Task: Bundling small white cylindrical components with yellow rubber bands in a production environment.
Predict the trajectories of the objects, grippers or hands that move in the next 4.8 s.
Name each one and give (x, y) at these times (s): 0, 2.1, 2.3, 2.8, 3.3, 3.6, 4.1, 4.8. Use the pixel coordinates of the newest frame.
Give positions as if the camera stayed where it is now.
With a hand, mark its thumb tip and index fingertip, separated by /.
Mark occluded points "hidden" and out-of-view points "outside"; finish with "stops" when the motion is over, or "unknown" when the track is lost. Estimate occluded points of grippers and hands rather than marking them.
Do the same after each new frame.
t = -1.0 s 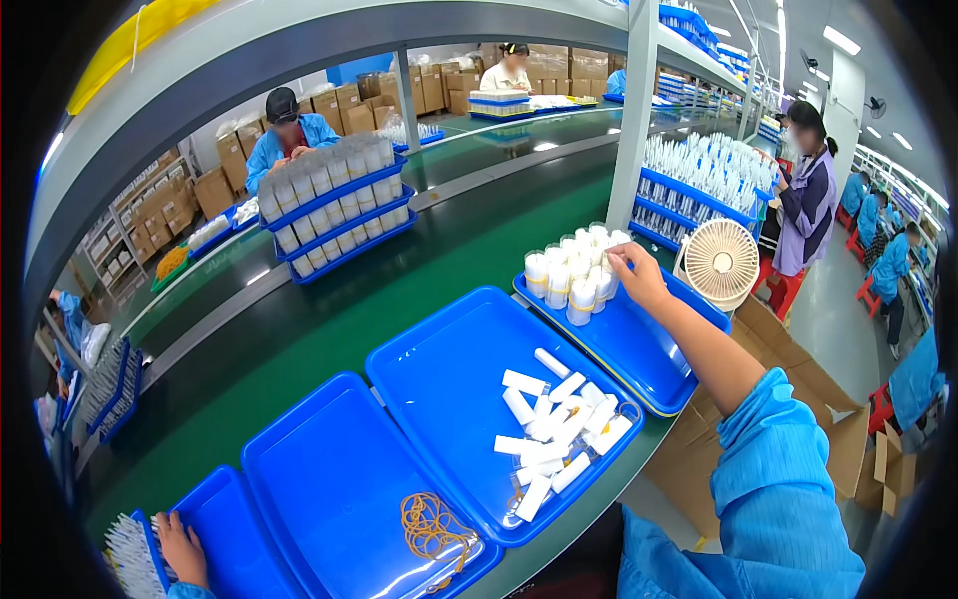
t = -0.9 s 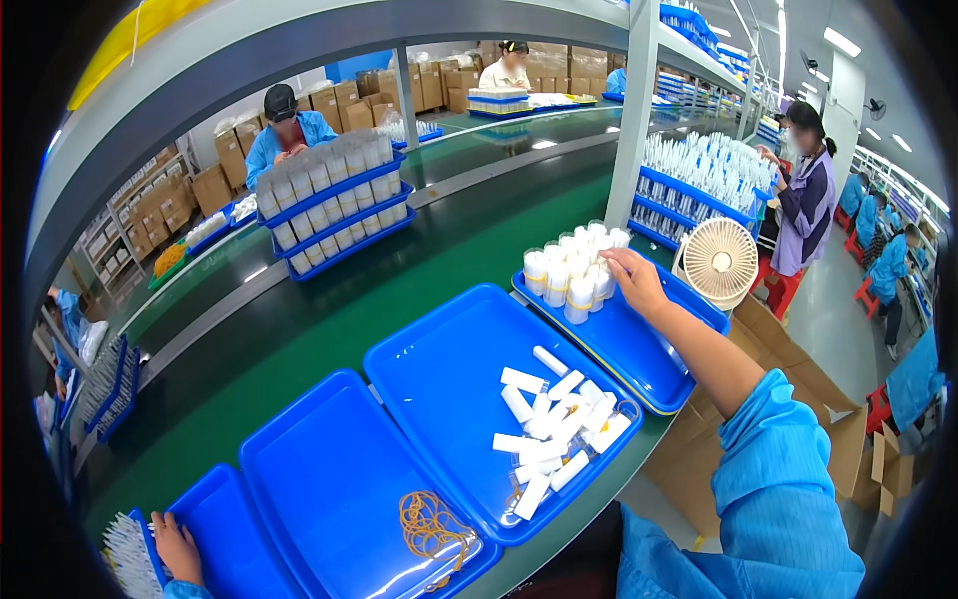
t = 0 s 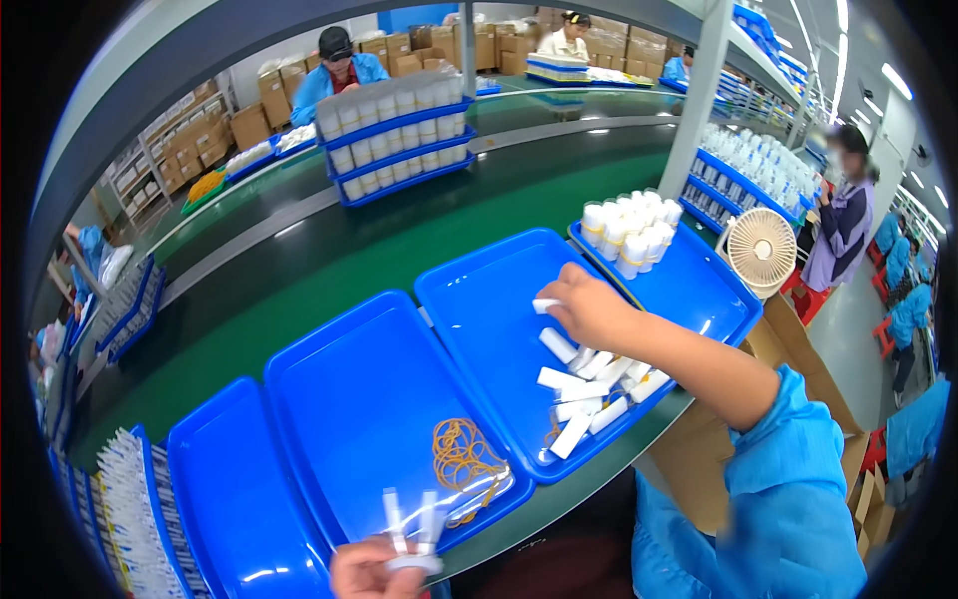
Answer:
white pronged plastic base: (413, 554) (493, 537) (488, 536) (506, 537) (530, 554) (535, 572) (502, 542) (504, 539)
small white tube: (548, 305) (508, 498) (508, 499) (532, 505) (561, 537) (558, 549) (525, 502) (532, 508)
small white tube: hidden (545, 334) (509, 366) (530, 444) (564, 492) (568, 516) (511, 503) (511, 505)
small white tube: hidden hidden hidden (551, 379) (551, 379) (551, 379) (556, 378) (511, 448)
left hand: (417, 570)/(386, 551) (503, 543)/(491, 533) (494, 540)/(491, 533) (508, 542)/(511, 539) (526, 571)/(539, 577) (538, 571)/(534, 559) (509, 544)/(494, 533) (506, 544)/(509, 543)
right hand: (554, 317)/(543, 300) (540, 342)/(550, 324) (515, 369)/(500, 359) (519, 449)/(504, 429) (558, 508)/(557, 495) (559, 537)/(557, 521) (560, 383)/(562, 364) (514, 441)/(501, 433)

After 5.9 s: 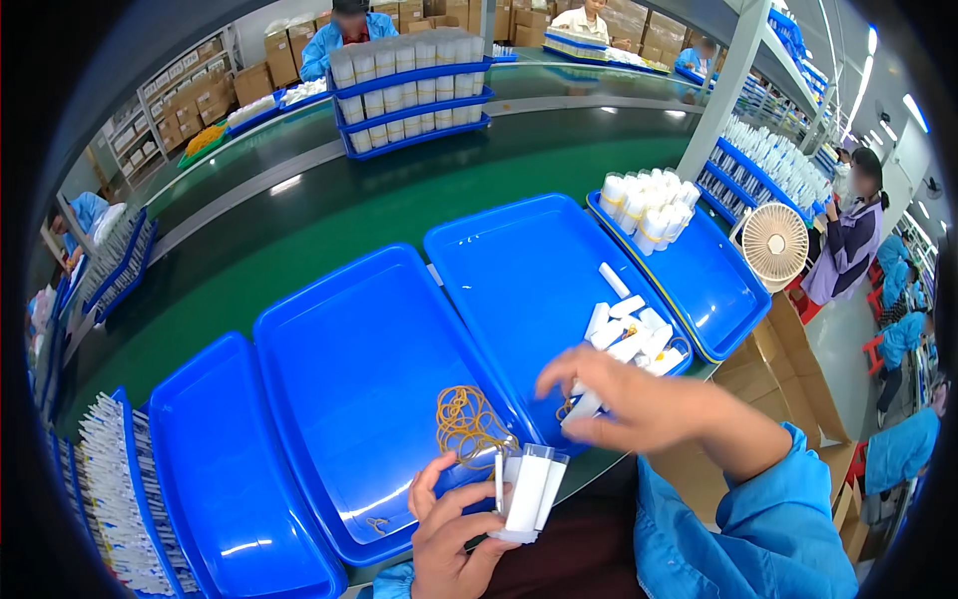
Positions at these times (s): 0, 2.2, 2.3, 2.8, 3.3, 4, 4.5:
white pronged plastic base: (513, 533) (536, 562) (538, 591) (433, 558) (397, 525) (388, 519) (410, 567)
small white tube: hidden (540, 522) (532, 562) hidden hidden hidden hidden
yellow rubber band: hidden hidden hidden hidden (444, 430) (451, 442) (465, 520)
left hand: (517, 531)/(503, 520) (540, 569)/(464, 528) outside/(466, 509) (494, 568)/(466, 546) (444, 510)/(423, 505) (430, 502)/(405, 490) outside/(451, 564)
right hand: (571, 429)/(552, 395) (536, 539)/(535, 529) (553, 582)/(548, 571) (469, 461)/(461, 450) (467, 463)/(471, 448) (462, 447)/(456, 437) (474, 496)/(477, 495)

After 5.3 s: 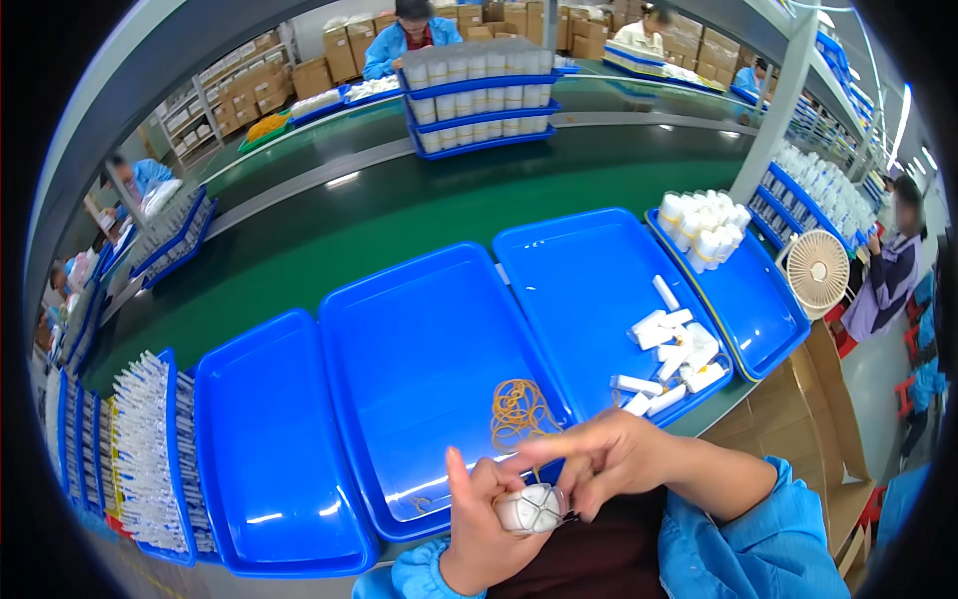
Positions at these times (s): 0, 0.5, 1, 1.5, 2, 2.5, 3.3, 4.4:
white pronged plastic base: (524, 511) (688, 350) (739, 230) hidden hidden hidden hidden hidden
blue tray of white pronged bases: (154, 454) (154, 454) (154, 454) (138, 453) (125, 454) (202, 460) (273, 437) (276, 432)
small white tube: hidden hidden hidden hidden hidden hidden (697, 348) (591, 423)
yellow rubber band: (536, 479) (688, 353) hidden hidden hidden hidden hidden hidden
left hand: (554, 506)/(447, 447) (353, 582)/(294, 573) unknown
right hand: (572, 505)/(517, 446) (720, 366)/(724, 332) (748, 224)/(755, 217) (774, 230)/(771, 221) (779, 272)/(774, 261) (773, 289)/(766, 283) (719, 344)/(713, 330) (591, 403)/(575, 374)

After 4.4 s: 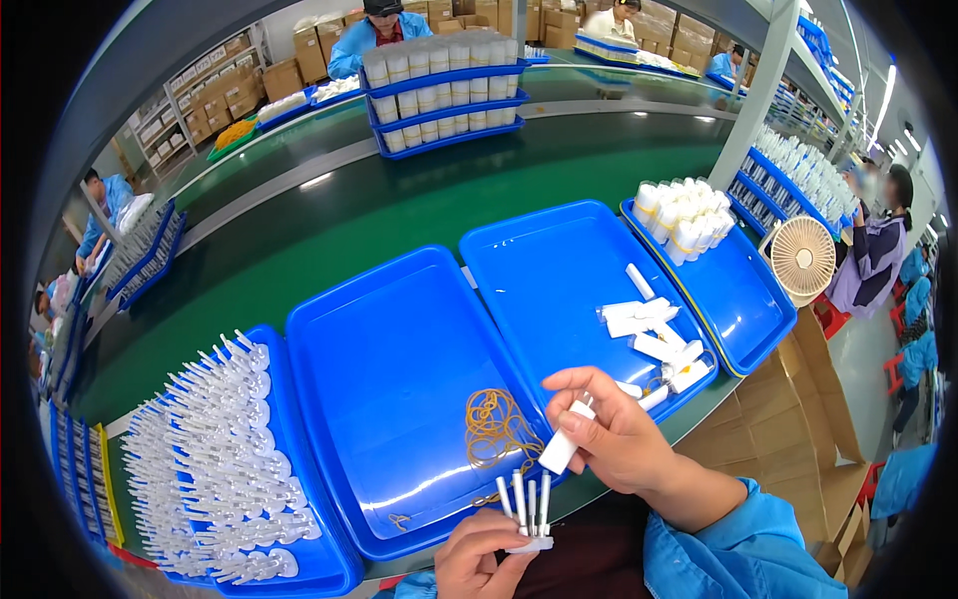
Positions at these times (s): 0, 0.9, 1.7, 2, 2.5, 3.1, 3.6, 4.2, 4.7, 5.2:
white pronged plastic base: (528, 536) (543, 545) (516, 538) (541, 548) (536, 537) (542, 558) (525, 543) (549, 542) (536, 557) (539, 563)
small white tube: (567, 436) (579, 487) (530, 495) (566, 512) (561, 514) (557, 507) (554, 500) (584, 510) (578, 534) (581, 539)
small white tube: (624, 388) (624, 388) (614, 369) (590, 405) (563, 456) (566, 522) (544, 506) (564, 507) (556, 521) (551, 526)
small white tube: (604, 419) (604, 419) (604, 419) (604, 419) (604, 419) (604, 419) (592, 406) (576, 454) (594, 481) (591, 483)
left hand: (526, 547)/(517, 535) (539, 554)/(539, 552) (521, 545)/(507, 531) (538, 553)/(539, 545) (535, 545)/(541, 541) (543, 553)/(533, 542) (533, 544)/(520, 528) (547, 542)/(545, 536) (536, 558)/(537, 551) (542, 566)/(538, 560)
right hand: (566, 415)/(548, 383) (571, 460)/(570, 459) (616, 377)/(605, 349) (559, 403)/(563, 370) (548, 458)/(551, 436) (560, 523)/(539, 500) (612, 408)/(593, 397) (587, 457)/(568, 445) (607, 467)/(587, 462) (601, 457)/(579, 462)

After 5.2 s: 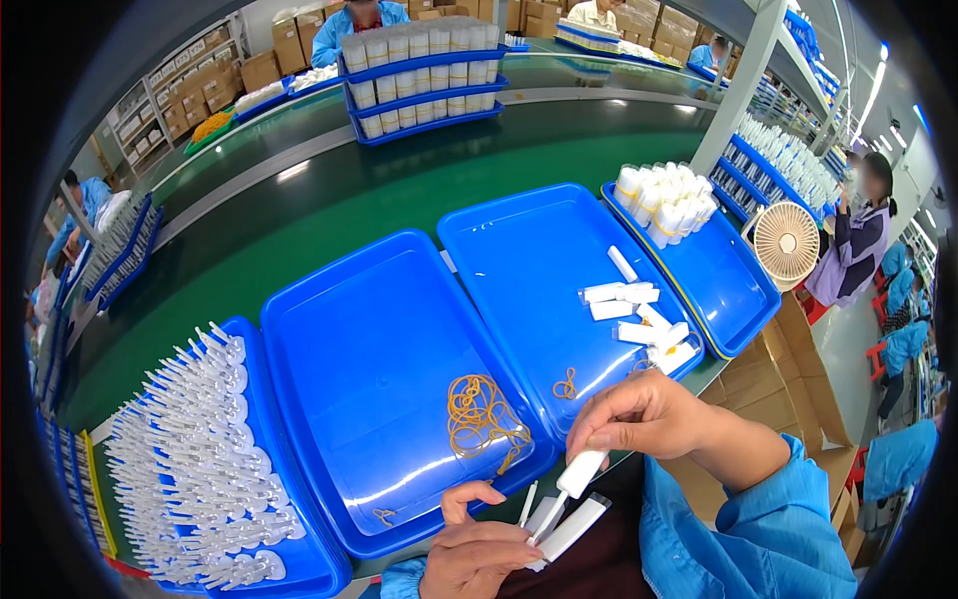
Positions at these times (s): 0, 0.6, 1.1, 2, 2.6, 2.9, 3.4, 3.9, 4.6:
white pronged plastic base: (533, 554) (542, 545) (515, 544) (533, 537) (535, 545) (544, 556) (531, 549) (504, 590) (399, 549)
small white tube: (575, 527) (576, 522) (556, 505) hidden hidden hidden hidden hidden hidden
small white tube: (543, 515) (539, 496) (521, 487) hidden hidden hidden hidden hidden hidden
small white tube: (582, 469) (565, 514) (535, 504) (554, 499) (560, 512) (572, 519) (560, 513) hidden hidden
small white tube: (632, 386) (632, 386) (632, 386) (546, 433) (555, 452) (562, 465) (545, 482) hidden hidden
left hand: (536, 557)/(531, 551) (541, 543)/(532, 534) (524, 549)/(509, 534) (536, 543)/(530, 531) (539, 555)/(536, 544) (544, 563)/(547, 554) (543, 552)/(489, 523) outside/(537, 525) (445, 561)/(414, 522)
right hand: (591, 442)/(568, 447) (576, 490)/(558, 490) (592, 415)/(582, 384) (547, 410)/(512, 385) (563, 438)/(522, 397) (576, 461)/(529, 426) (557, 483)/(512, 444) outside (463, 443)/(453, 433)

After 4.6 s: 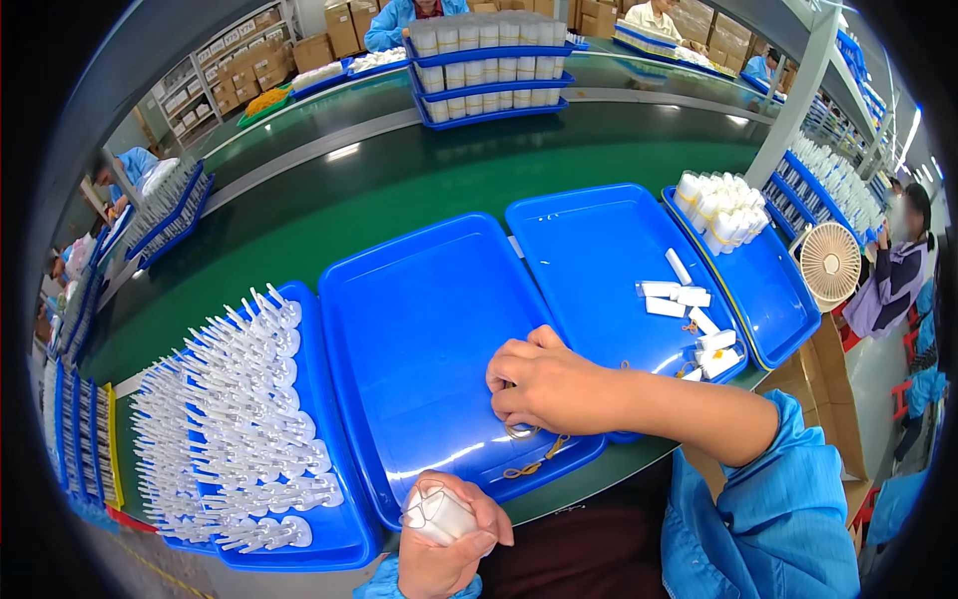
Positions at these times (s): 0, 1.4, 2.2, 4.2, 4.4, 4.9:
white pronged plastic base: (446, 521) (508, 512) (488, 503) (557, 506) (555, 512) (567, 507)
yellow rubber band: (516, 425) (521, 465) (528, 562) hidden (536, 516) (553, 480)
left hand: (492, 536)/(465, 495) (546, 504)/(446, 443) (525, 503)/(417, 414) (572, 512)/(505, 433) (568, 522)/(504, 439) (569, 534)/(448, 416)
right hand: (514, 424)/(506, 413) (662, 461)/(570, 495) outside (559, 527)/(538, 481) (541, 536)/(549, 482) (557, 520)/(561, 492)

